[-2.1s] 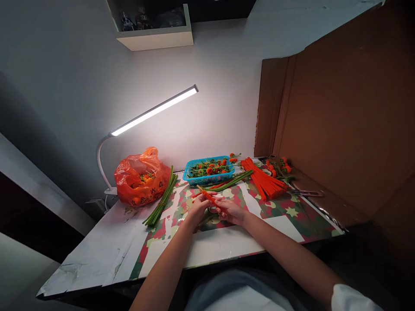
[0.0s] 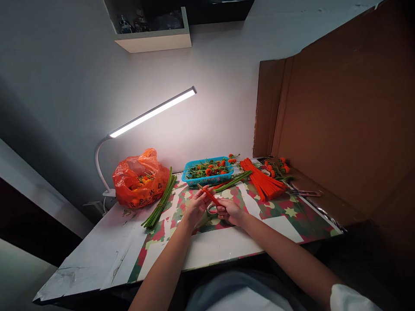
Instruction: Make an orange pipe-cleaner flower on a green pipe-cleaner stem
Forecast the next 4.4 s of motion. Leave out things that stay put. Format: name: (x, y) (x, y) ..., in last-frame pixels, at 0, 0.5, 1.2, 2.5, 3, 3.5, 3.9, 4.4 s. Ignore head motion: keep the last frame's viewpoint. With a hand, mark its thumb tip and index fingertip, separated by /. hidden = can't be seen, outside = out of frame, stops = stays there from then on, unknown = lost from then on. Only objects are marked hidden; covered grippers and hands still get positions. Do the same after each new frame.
left hand: (207, 193)/(208, 187) (208, 192)/(207, 192) (210, 194)/(211, 189) (213, 196)/(215, 193) (212, 196)/(213, 191) stops

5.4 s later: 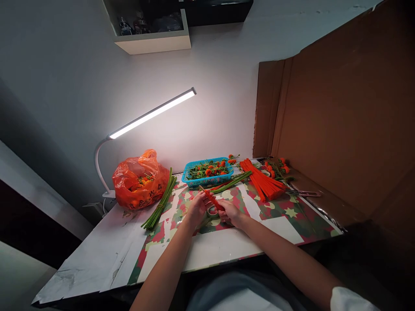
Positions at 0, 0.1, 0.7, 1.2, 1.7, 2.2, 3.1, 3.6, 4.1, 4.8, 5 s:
orange pipe cleaner coil: (213, 200) (213, 200) (212, 202) (208, 200) (209, 199) (209, 195) (210, 195) (211, 195) (209, 196) (203, 196) (205, 193)
thin wooden stick: (213, 200) (213, 200) (213, 202) (211, 202) (211, 201) (213, 199) (214, 199) (214, 199) (212, 199) (204, 196) (205, 194)
left hand: (206, 193)/(208, 192) (207, 193)/(209, 192) (207, 193)/(211, 194) (209, 192)/(209, 195) (210, 194)/(211, 195) (214, 198)/(214, 194) (213, 197)/(214, 196) (213, 196)/(212, 199) (212, 194)/(211, 197) (203, 192)/(204, 193) (218, 201)/(218, 201)

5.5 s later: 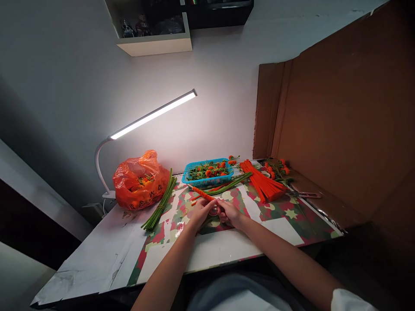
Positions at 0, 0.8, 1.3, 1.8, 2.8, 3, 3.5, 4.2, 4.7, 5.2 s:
orange pipe cleaner coil: (204, 194) (204, 196) (205, 196) (203, 196) (194, 197) (200, 201) (200, 202) (197, 198) stops
left hand: (218, 200)/(218, 204) (222, 204)/(220, 205) (221, 205)/(220, 206) (220, 203)/(219, 205) (208, 197)/(208, 199) (216, 203)/(215, 203) (215, 203)/(213, 203) (208, 199)/(206, 200) (206, 194)/(206, 199) (201, 194)/(200, 199)

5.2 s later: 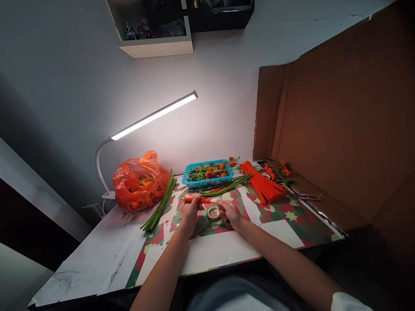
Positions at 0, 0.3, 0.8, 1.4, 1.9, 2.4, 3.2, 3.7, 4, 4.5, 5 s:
orange pipe cleaner coil: (197, 200) (197, 200) (198, 201) (199, 202) (196, 202) (184, 200) (182, 196) (187, 199) (189, 199) (190, 199) (197, 197)
thin wooden stick: (209, 202) (209, 202) (213, 203) (213, 204) (213, 203) (221, 189) (212, 200) stops
left hand: (200, 195)/(200, 200) (200, 195)/(199, 202) (203, 196)/(202, 203) (207, 196)/(205, 203) (211, 200)/(208, 204) (200, 194)/(198, 198) (186, 189)/(190, 195) (188, 190)/(195, 197) (195, 191)/(196, 199) (192, 191)/(198, 198) (199, 190)/(204, 195)
right hand: (215, 199)/(224, 208) (215, 199)/(223, 208) (218, 200)/(225, 207) (216, 201)/(223, 209) (217, 199)/(224, 207) (235, 190)/(240, 197) (221, 200)/(219, 198) (215, 192)/(214, 195) (214, 194)/(214, 194) (216, 185)/(214, 188) (220, 184)/(218, 181)

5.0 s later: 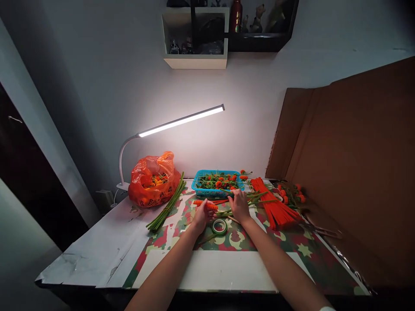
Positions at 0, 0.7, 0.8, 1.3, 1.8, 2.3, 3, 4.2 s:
orange pipe cleaner coil: (206, 205) (198, 202) (197, 204) (199, 203) (203, 203) (203, 199) (199, 199) (198, 198)
small bunch of green pipe cleaners: (249, 199) (246, 205) (246, 207) (247, 206) (247, 207) (247, 208) (247, 208) (243, 210)
single green pipe cleaner: hidden hidden hidden hidden hidden (218, 209) (217, 209) (227, 214)
left hand: (208, 198)/(212, 204) (203, 195)/(204, 199) (204, 195)/(204, 199) (211, 198)/(206, 199) (210, 198)/(208, 200) (206, 197)/(207, 197) stops
right hand: (229, 196)/(228, 193) (221, 206)/(219, 207) (221, 206)/(219, 207) (222, 206)/(220, 207) (219, 208)/(219, 211) (218, 208)/(219, 212) (217, 209)/(219, 213) (216, 211)/(218, 215)

